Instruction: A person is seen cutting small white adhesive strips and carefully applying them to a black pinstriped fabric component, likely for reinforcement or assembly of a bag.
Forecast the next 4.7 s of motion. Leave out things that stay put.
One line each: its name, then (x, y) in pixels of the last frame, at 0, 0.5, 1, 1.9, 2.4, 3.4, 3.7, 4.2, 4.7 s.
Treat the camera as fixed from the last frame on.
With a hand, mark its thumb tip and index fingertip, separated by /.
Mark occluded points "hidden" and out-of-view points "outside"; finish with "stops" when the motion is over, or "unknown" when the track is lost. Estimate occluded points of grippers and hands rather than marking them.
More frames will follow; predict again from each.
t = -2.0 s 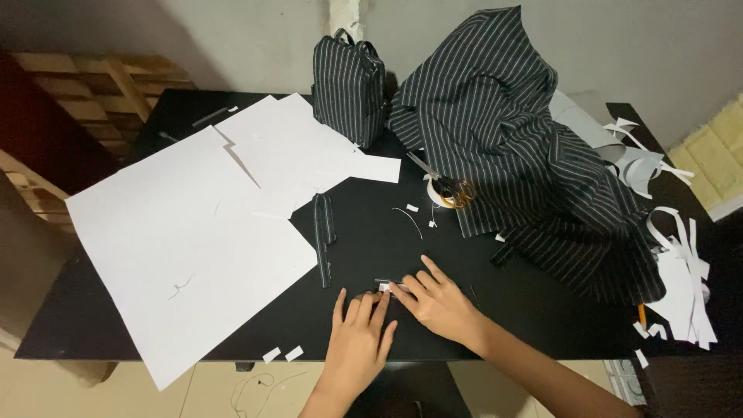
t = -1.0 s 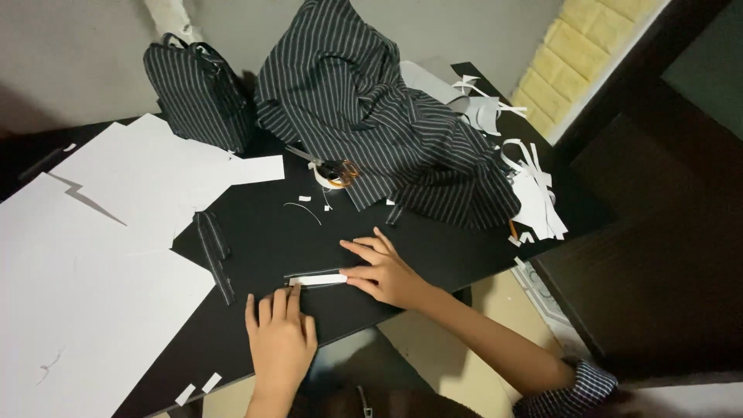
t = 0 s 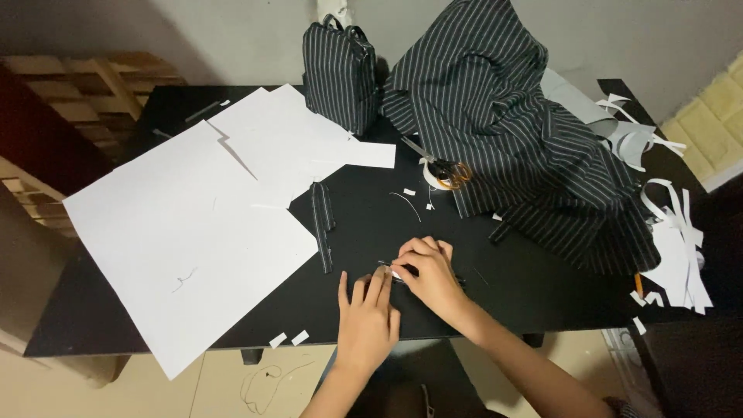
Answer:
left hand: (390, 304)/(389, 271) (392, 303)/(390, 272) (393, 301)/(390, 272) (370, 293)/(375, 276) (390, 287)/(384, 285) (382, 274)/(383, 269) (387, 280)/(382, 274) (393, 266)/(395, 268) (386, 268)/(382, 286)
right hand: (393, 268)/(394, 267) (392, 267)/(387, 256) (393, 267)/(392, 271) (398, 292)/(391, 282) (401, 284)/(399, 284) (395, 276)/(395, 270) (395, 277)/(398, 267) (395, 275)/(397, 272) (393, 279)/(396, 278)

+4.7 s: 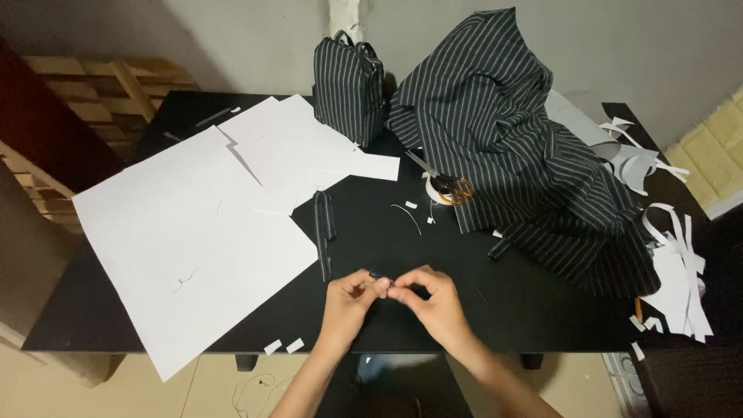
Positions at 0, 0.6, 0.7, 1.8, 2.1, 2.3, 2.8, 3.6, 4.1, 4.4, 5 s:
black pinstriped fabric strip: (388, 281) (402, 324) (305, 295) (239, 284) (347, 269) (368, 261) (370, 258) (401, 229) (405, 231) (407, 233) (401, 235)
small white adhesive strip: (273, 346) (273, 346) (279, 340) (360, 259) (422, 246) (440, 244) (444, 236) (434, 242) (422, 235) (420, 237) hidden
left hand: (385, 280)/(380, 298) (361, 297)/(366, 305) (255, 288)/(262, 297) (219, 294)/(223, 297) (325, 261)/(335, 276) (347, 248)/(369, 252) (364, 254)/(378, 250) (394, 228)/(402, 219) (393, 226)/(417, 234) (400, 231)/(424, 230) (404, 235)/(419, 235)
right hand: (391, 291)/(395, 291) (414, 279)/(406, 273) (345, 333)/(335, 315) (371, 259)/(365, 259) (430, 254)/(420, 242) (449, 251)/(441, 242) (451, 243)/(445, 242) (440, 244)/(455, 191) (428, 236)/(456, 175) (424, 238)/(460, 176) (415, 238)/(455, 185)

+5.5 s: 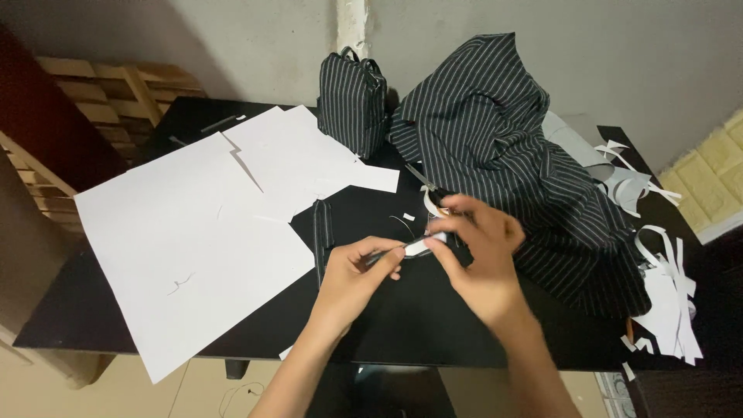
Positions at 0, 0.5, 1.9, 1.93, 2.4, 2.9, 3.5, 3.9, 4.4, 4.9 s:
black pinstriped fabric strip: (411, 248) (403, 234) (402, 238) (402, 238) (402, 246) (389, 256) (413, 246) (412, 248) (405, 246) (406, 246)
small white adhesive strip: hidden hidden hidden hidden (414, 262) (454, 260) (509, 258) stops
left hand: (402, 251)/(405, 246) (404, 253)/(410, 251) (404, 261)/(412, 264) (405, 261)/(413, 265) (406, 262)/(413, 264) (394, 267)/(400, 255) (417, 262)/(414, 257) (413, 259)/(413, 257) stops
right hand: (429, 239)/(439, 235) (412, 254)/(415, 253) (411, 264)/(414, 263) (412, 263)/(415, 264) (422, 266)/(419, 265) (520, 233)/(521, 237) (419, 258)/(417, 246) (424, 253)/(419, 247) (422, 244)/(419, 245) (426, 252)/(414, 249)

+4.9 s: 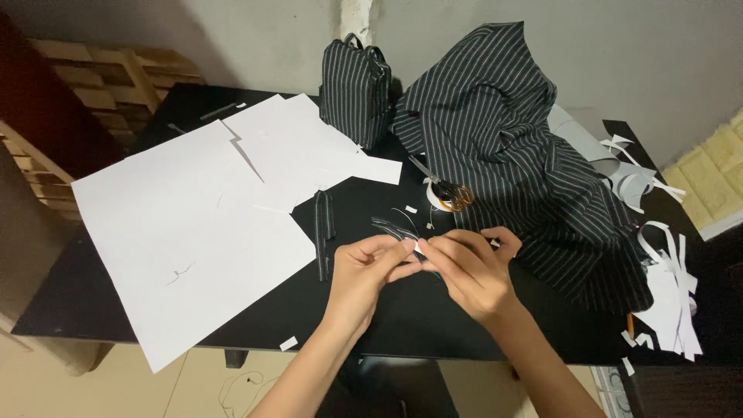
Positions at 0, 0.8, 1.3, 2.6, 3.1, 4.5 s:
black pinstriped fabric strip: (409, 239) (407, 240) (405, 237) (410, 241) (417, 253) (383, 256)
left hand: (415, 248)/(418, 248) (404, 231)/(410, 243) (398, 236)/(405, 242) (408, 249)/(408, 236) (413, 257)/(417, 246) (382, 241)/(390, 248)
right hand: (431, 246)/(418, 242) (420, 245)/(422, 241) (406, 246)/(408, 244) (411, 244)/(413, 238) (413, 235)/(415, 234) (386, 257)/(383, 265)

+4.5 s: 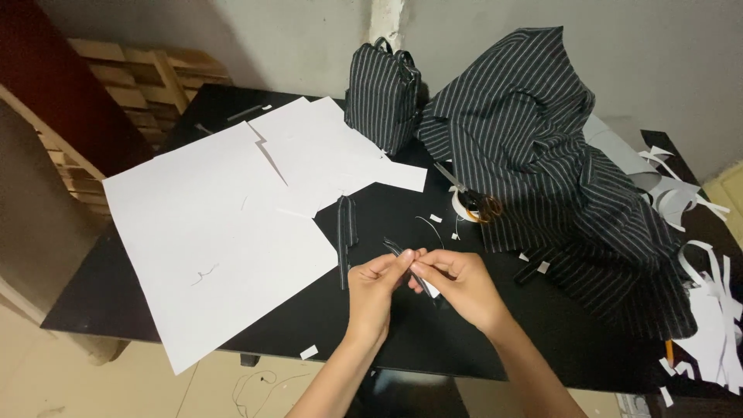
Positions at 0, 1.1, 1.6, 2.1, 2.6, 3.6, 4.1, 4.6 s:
black pinstriped fabric strip: (414, 269) (394, 295) (394, 295) (394, 295) (394, 295) (389, 292) (401, 286) (417, 284)
small white adhesive strip: (309, 352) (299, 356) (330, 344) (373, 327) (400, 320) (360, 293) (396, 288) (405, 272)
left hand: (411, 252)/(419, 260) (230, 333)/(236, 324) (254, 326)/(263, 321) (376, 324)/(380, 330) (383, 329)/(401, 321) (356, 314)/(362, 294) (394, 310)/(400, 292) (401, 310)/(410, 277)
right hand: (414, 268)/(409, 275) (295, 374)/(299, 352) (310, 343)/(311, 351) (385, 316)/(387, 322) (419, 318)/(415, 325) (403, 288)/(401, 289) (419, 292)/(414, 293) (433, 314)/(417, 294)

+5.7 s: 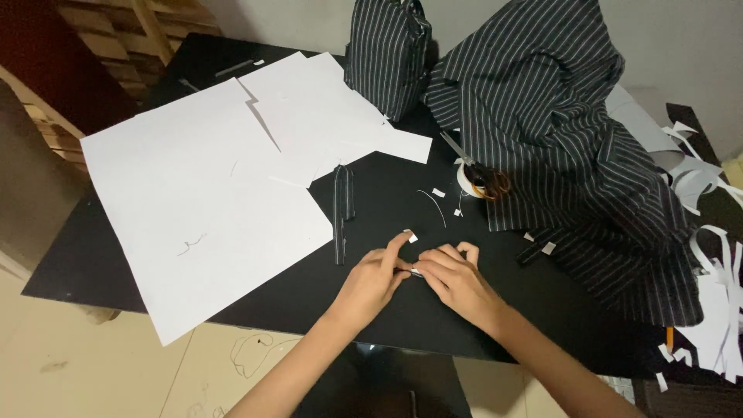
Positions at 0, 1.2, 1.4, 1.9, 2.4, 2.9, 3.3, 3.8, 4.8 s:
small white adhesive strip: (412, 238) (408, 234) (407, 233) (407, 232) (443, 302) (457, 309) (468, 291) (456, 289) (474, 267)
left hand: (403, 276)/(408, 235) (403, 275)/(405, 229) (401, 276)/(404, 229) (402, 273)/(404, 230) (420, 321)/(437, 300) (427, 314)/(440, 292) (456, 298)/(461, 294) (453, 297)/(458, 293) (408, 279)/(408, 258)
right hand: (422, 271)/(418, 272) (418, 270)/(425, 257) (416, 273)/(424, 257) (422, 266)/(425, 262) (443, 296)/(436, 306) (465, 306)/(459, 308) (481, 299)/(473, 289) (462, 300)/(468, 293) (499, 272)/(470, 271)

